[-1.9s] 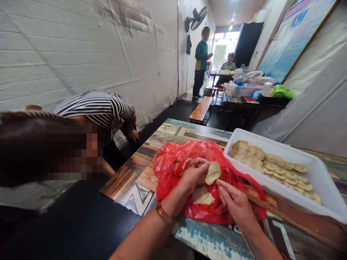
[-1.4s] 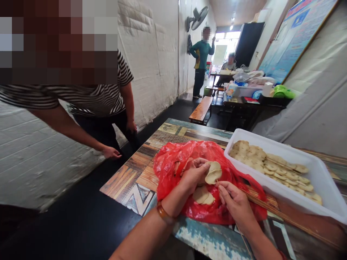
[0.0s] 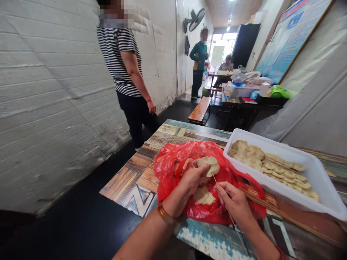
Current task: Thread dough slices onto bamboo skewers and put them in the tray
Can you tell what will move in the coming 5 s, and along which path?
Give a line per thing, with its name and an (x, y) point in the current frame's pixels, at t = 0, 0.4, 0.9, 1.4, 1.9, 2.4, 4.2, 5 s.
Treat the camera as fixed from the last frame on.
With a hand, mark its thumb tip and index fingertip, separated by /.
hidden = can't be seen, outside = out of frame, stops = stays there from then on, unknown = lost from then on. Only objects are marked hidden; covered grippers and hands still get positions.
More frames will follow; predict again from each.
bamboo skewer with dough slices: (213, 171) (210, 172) (208, 171) (210, 173) (209, 173) (207, 169) (228, 173) (228, 176)
left hand: (211, 165)/(210, 164) (209, 162)/(208, 162) (206, 160)/(208, 162) (208, 162)/(208, 162) (207, 160)/(204, 161) (206, 159)/(206, 159) (199, 185)/(200, 185) (200, 200)/(200, 196)
right hand: (217, 187)/(215, 193) (215, 189)/(212, 193) (215, 190)/(213, 198) (216, 189)/(214, 198) (215, 188)/(214, 196) (215, 189)/(213, 196) (233, 186)/(226, 188) (235, 190)/(227, 191)

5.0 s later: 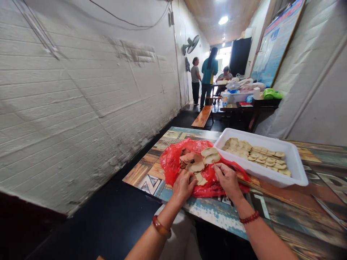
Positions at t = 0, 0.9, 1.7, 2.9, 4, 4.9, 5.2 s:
bamboo skewer with dough slices: (212, 159) (212, 159) (208, 158) (209, 166) stops
oval dough slice: (197, 177) (197, 169) (202, 152) (196, 147) stops
left hand: (195, 181)/(195, 178) (195, 169)/(193, 170) (199, 150)/(198, 151) (195, 146)/(195, 149) (194, 147)/(194, 149) (197, 148)/(196, 149) (197, 148)/(196, 149)

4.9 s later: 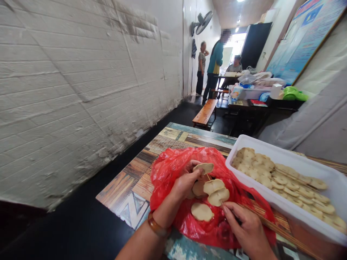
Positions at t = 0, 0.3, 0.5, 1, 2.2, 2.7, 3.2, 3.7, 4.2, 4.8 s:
oval dough slice: (203, 168) (204, 168) (204, 167) (204, 167) (206, 168) (206, 169) (206, 171) (205, 173) (206, 172) (209, 173)

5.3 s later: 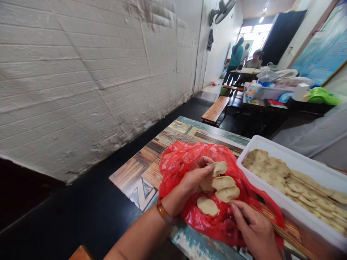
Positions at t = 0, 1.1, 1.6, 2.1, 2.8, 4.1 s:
bamboo skewer with dough slices: (227, 193) (226, 193) (227, 193) (226, 192) (227, 192) (227, 181)
oval dough slice: (219, 168) (221, 169) (221, 169) (220, 168) (221, 170) (219, 160)
left hand: (215, 167)/(214, 166) (217, 169)/(215, 161) (216, 169)/(216, 160) (217, 168)/(213, 159) (217, 164)/(216, 162) (223, 170)/(229, 168)

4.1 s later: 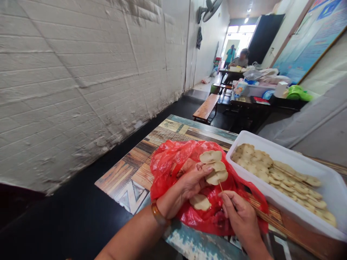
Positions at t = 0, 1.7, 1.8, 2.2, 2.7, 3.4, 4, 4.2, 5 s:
bamboo skewer with dough slices: (217, 177) (219, 184) (216, 180) (211, 184) (211, 184) (212, 184) (213, 183) (212, 183) (217, 179)
oval dough slice: (210, 157) (210, 156) (207, 153) (202, 156) (203, 158) (207, 161) (207, 162) (206, 163) (210, 160)
left hand: (213, 167)/(219, 164) (220, 173)/(222, 177) (216, 169)/(219, 173) (199, 155)/(207, 158) (202, 156)/(209, 160) (206, 159)/(206, 162) (209, 163)/(210, 164) (209, 163)/(206, 161) (206, 157)/(209, 158)
right hand: (223, 197)/(220, 204) (221, 196)/(218, 205) (220, 196)/(219, 207) (219, 201)/(215, 209) (218, 202)/(215, 210) (219, 201)/(217, 211) (221, 201)/(220, 212) (220, 202)/(219, 210) (225, 197)/(221, 204)

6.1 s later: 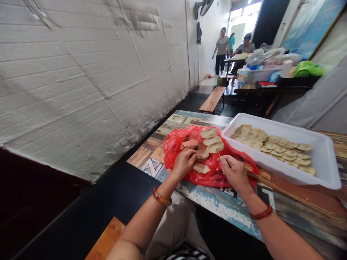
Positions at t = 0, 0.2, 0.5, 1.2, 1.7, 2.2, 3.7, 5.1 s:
bamboo skewer with dough slices: (215, 147) (216, 147) (216, 147) (212, 148) (210, 150) (209, 149) (209, 155) (210, 154)
oval dough slice: (209, 133) (209, 133) (210, 132) (206, 132) (203, 134) (202, 133) (201, 138) (202, 138)
oval dough slice: (201, 168) (201, 168) (202, 168) (196, 153) (200, 138) (199, 138) (195, 143) (193, 142)
left hand: (196, 156)/(199, 155) (198, 158)/(199, 158) (198, 168)/(198, 165) (195, 152)/(195, 152) (206, 143)/(208, 144) (208, 141)/(206, 140) (193, 136)/(197, 139) (192, 134)/(193, 135)
right hand: (222, 158)/(218, 162) (222, 158)/(218, 162) (223, 158)/(219, 163) (220, 160)/(216, 164) (216, 163)/(213, 168) stops

